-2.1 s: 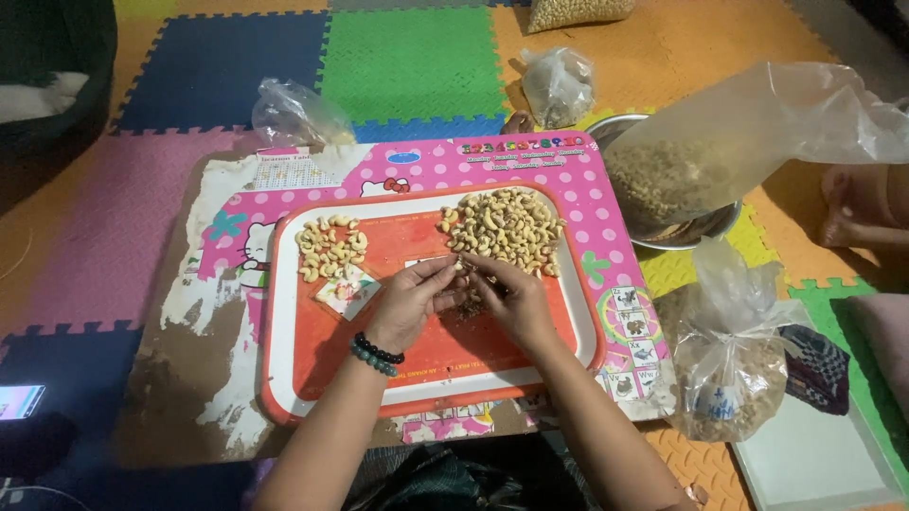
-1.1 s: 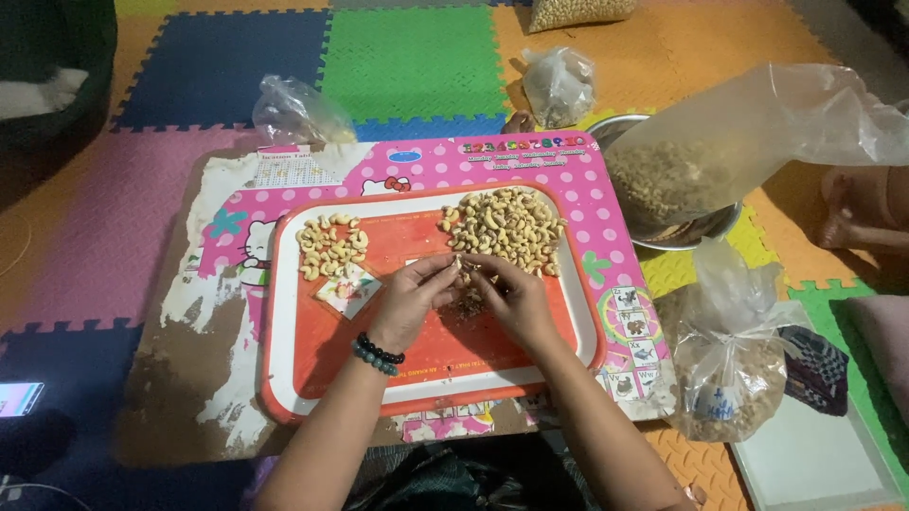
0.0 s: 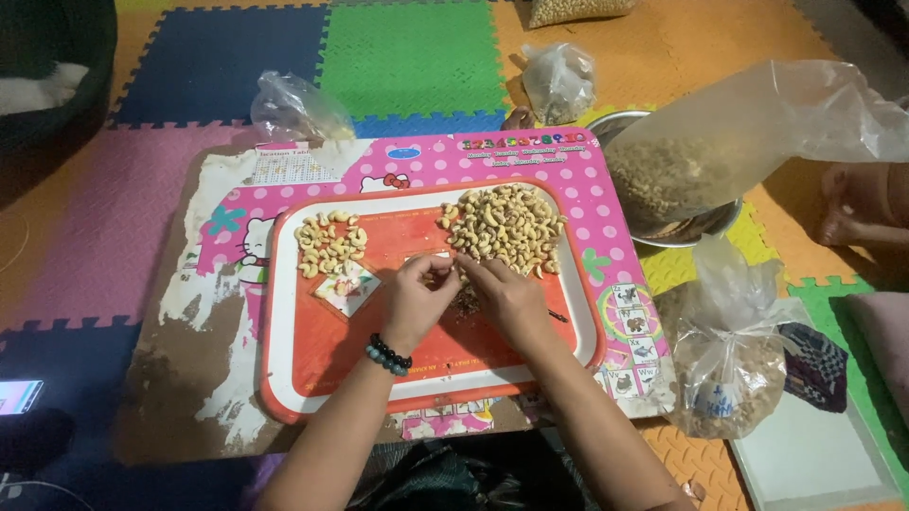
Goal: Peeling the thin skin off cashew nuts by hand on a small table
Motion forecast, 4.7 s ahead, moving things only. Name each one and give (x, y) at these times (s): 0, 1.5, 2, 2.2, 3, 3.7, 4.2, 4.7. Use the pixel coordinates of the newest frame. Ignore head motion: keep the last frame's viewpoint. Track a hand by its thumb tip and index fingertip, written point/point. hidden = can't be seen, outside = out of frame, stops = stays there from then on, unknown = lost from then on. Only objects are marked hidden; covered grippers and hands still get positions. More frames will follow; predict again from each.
cashew nut: (453, 260) (379, 253) stops
left hand: (457, 276)/(454, 265) (462, 260)/(458, 254) (452, 257)/(450, 253) (451, 255)/(449, 254) (458, 269)/(456, 256) (458, 265)/(455, 253) (457, 262)/(454, 245) (453, 261)/(451, 256)
right hand: (477, 276)/(461, 260) (486, 268)/(479, 248) (470, 279)/(462, 258) (468, 287)/(458, 268) (471, 281)/(461, 258) stops

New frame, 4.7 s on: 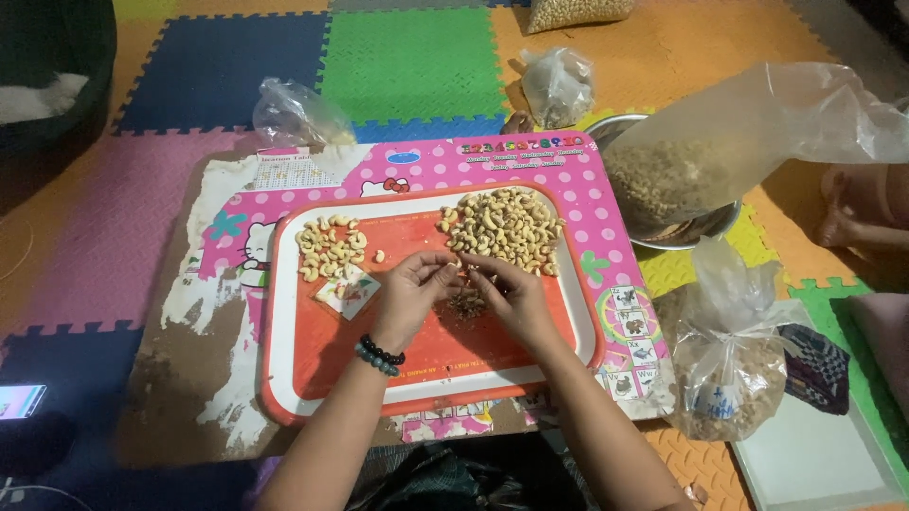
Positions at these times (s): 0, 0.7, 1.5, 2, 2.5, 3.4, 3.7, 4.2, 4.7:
cashew nut: (456, 264) (456, 268) (455, 270) (455, 264) (377, 233) hidden hidden hidden hidden
left hand: (453, 264)/(450, 258) (457, 274)/(452, 258) (462, 277)/(453, 256) (447, 259)/(454, 265) (379, 235)/(376, 240) (454, 273)/(450, 262) stops
right hand: (471, 275)/(464, 256) (466, 279)/(457, 255) (468, 281)/(460, 257) (481, 275)/(467, 260) (500, 264)/(493, 243) (477, 272)/(477, 243) (472, 280)/(464, 255) stops

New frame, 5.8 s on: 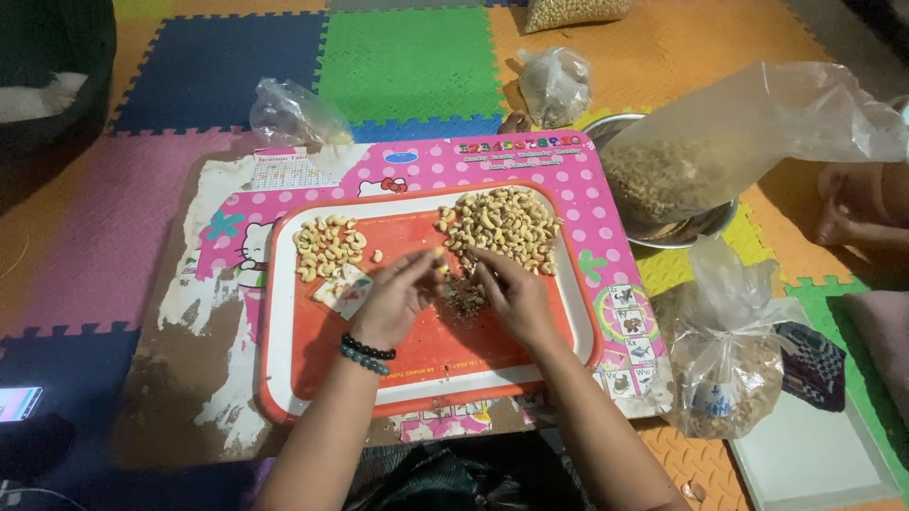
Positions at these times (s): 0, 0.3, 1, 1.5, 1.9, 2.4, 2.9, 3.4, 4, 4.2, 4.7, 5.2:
cashew nut: (439, 254) (454, 262) (458, 264) (350, 238) hidden hidden hidden hidden hidden hidden hidden hidden
left hand: (430, 248)/(437, 251) (448, 267)/(452, 265) (451, 266)/(457, 266) (353, 234)/(349, 240) (445, 271)/(444, 260) (459, 288)/(456, 279) (446, 264)/(445, 253) (447, 267)/(445, 261) (452, 273)/(449, 261) (453, 274)/(449, 262) (455, 274)/(450, 264) (459, 277)/(454, 269)
right hand: (477, 268)/(470, 250) (469, 273)/(464, 253) (470, 270)/(463, 253) (480, 278)/(478, 251) (474, 283)/(465, 255) (489, 271)/(487, 242) (467, 282)/(460, 257) (467, 281)/(460, 257) (465, 281)/(460, 255) (466, 281)/(460, 257) (465, 278)/(461, 255) (473, 276)/(463, 264)

